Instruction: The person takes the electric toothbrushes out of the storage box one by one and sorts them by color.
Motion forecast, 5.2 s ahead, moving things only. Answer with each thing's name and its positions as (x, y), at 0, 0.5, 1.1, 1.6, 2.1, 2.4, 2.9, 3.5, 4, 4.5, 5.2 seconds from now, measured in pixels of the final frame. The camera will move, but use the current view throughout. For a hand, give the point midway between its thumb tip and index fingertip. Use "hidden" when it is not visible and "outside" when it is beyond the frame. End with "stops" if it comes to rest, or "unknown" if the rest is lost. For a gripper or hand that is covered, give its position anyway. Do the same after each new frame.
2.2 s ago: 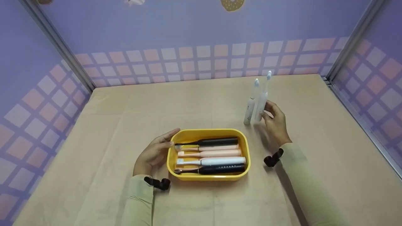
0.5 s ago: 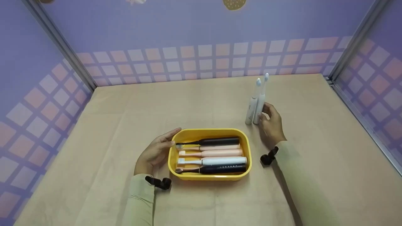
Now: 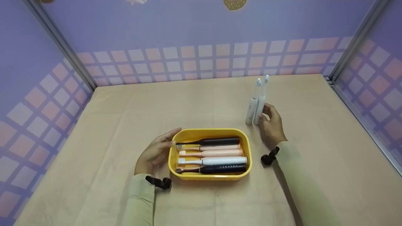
right hand: (257, 107) (258, 108) (258, 108) (262, 105) (265, 103) (265, 103) (257, 105) (242, 110) (231, 114) (220, 119) (213, 131)

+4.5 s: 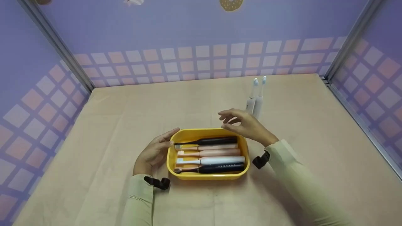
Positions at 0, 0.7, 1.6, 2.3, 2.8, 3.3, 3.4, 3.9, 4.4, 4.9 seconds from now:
right hand: (218, 119) (210, 131) (211, 138) (212, 140) (214, 141) stops

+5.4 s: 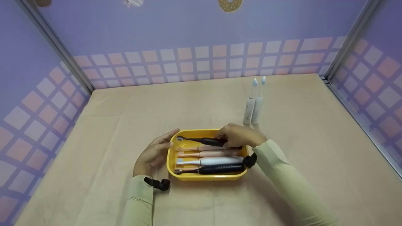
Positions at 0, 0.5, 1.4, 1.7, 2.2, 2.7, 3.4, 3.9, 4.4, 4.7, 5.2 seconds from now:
black electric toothbrush: (210, 141) (210, 139) (212, 132) (214, 129) (219, 119) (225, 115) (237, 109) (248, 104) (260, 98) (265, 97) (274, 95)
right hand: (217, 142) (218, 141) (220, 136) (221, 133) (225, 125) (230, 121) (240, 115) (248, 111) (258, 106) (262, 104) (269, 103)

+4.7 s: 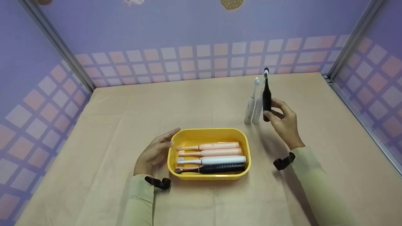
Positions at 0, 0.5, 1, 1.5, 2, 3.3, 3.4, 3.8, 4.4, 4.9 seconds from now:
black electric toothbrush: (267, 96) (276, 94) (280, 95) (285, 95) (289, 97) (299, 99) (300, 99) stops
right hand: (264, 104) (271, 103) (276, 103) (280, 103) (284, 104) (293, 105) (293, 105) (294, 105) stops

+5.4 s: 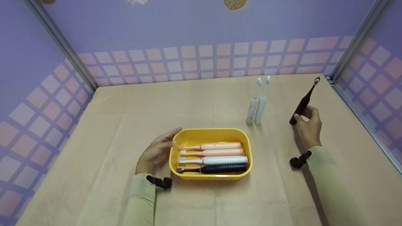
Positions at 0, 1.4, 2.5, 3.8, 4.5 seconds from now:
right hand: (298, 108) (304, 101) (266, 102) (230, 150) (226, 160)

